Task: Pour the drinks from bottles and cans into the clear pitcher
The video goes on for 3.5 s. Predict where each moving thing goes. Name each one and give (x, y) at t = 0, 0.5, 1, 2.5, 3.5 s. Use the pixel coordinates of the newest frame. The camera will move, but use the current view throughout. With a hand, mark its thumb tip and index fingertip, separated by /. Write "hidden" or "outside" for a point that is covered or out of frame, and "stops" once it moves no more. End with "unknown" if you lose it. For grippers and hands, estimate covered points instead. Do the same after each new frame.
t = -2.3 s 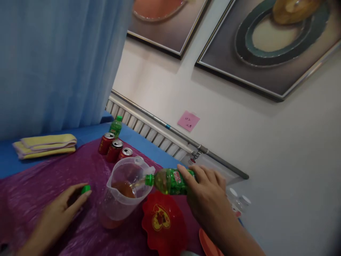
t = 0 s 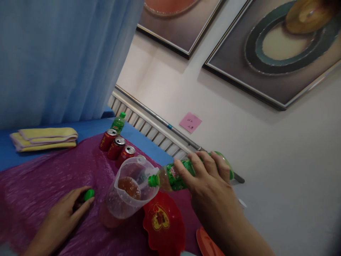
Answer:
green plastic tea bottle: (182, 174) (179, 176) (174, 176) (200, 180) (132, 136)
green bottle cap: (89, 194) (98, 180) (111, 162) (217, 164) hidden
right hand: (193, 175)/(176, 161) (194, 176)/(179, 162) (190, 189)/(182, 164) (194, 190)/(206, 172) (189, 184)/(193, 173)

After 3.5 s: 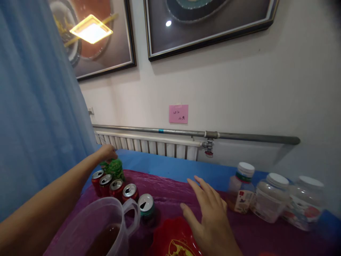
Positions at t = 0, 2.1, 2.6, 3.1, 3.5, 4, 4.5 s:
clear bottle with green neck band: (241, 191) (240, 186) (234, 185) (191, 243) (168, 236) (133, 214) (120, 208)
white cap of green-banded bottle: (246, 169) (243, 169) (238, 157) (159, 205) (80, 204) (25, 242) (36, 254)
right hand: (186, 200)/(185, 180) (235, 196)/(251, 183) (232, 192)/(243, 175) outside/(184, 206) outside/(162, 211) (148, 216)/(128, 195) (120, 211)/(110, 197)

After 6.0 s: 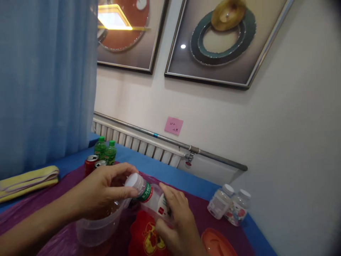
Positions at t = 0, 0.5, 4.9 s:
clear bottle with green neck band: (157, 202) (142, 156) (120, 161)
white cap of green-banded bottle: (133, 183) (137, 139) (113, 147)
clear bottle with pale label: (220, 202) (220, 202) (140, 174)
left hand: (141, 190)/(140, 181) (145, 145)/(141, 141) unknown
right hand: (168, 214)/(159, 184) (176, 193)/(183, 175) (134, 179)/(124, 173)

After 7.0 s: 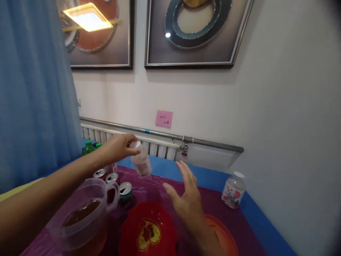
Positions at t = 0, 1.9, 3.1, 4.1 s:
clear bottle with pale label: (141, 161) (126, 165) stops
white cap of pale-label bottle: (135, 145) (127, 154) stops
clear bottle with grapefruit label: (233, 191) (204, 173) (120, 181) (96, 179)
white cap of grapefruit bottle: (239, 176) (203, 154) (46, 225) (48, 233)
right hand: (167, 183)/(175, 163) (201, 183)/(203, 169) (138, 181)/(125, 166) (108, 173)/(103, 163)

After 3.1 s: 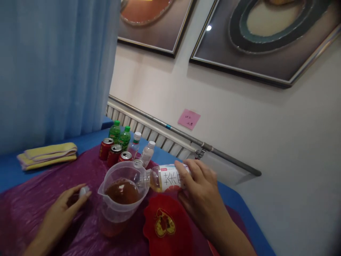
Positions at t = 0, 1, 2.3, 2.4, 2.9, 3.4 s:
clear bottle with grapefruit label: (169, 177) (156, 170) (165, 173) (166, 174) (173, 192) (191, 190)
white cap of grapefruit bottle: (84, 192) (84, 199) (94, 169) (111, 172) (161, 178) (201, 174)
left hand: (89, 189)/(87, 186) (90, 199)/(89, 194) (94, 177)/(92, 161) (113, 180)/(112, 163) (170, 184)/(163, 169) (221, 187)/(203, 175)
right hand: (186, 182)/(175, 163) (168, 168)/(161, 156) (179, 180)/(170, 160) (177, 187)/(173, 163) (188, 213)/(184, 180) (204, 209)/(209, 183)

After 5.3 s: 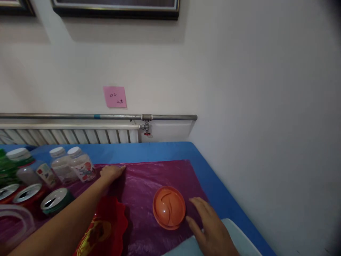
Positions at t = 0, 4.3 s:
right hand: (191, 213)/(187, 197) (102, 232)/(97, 224)

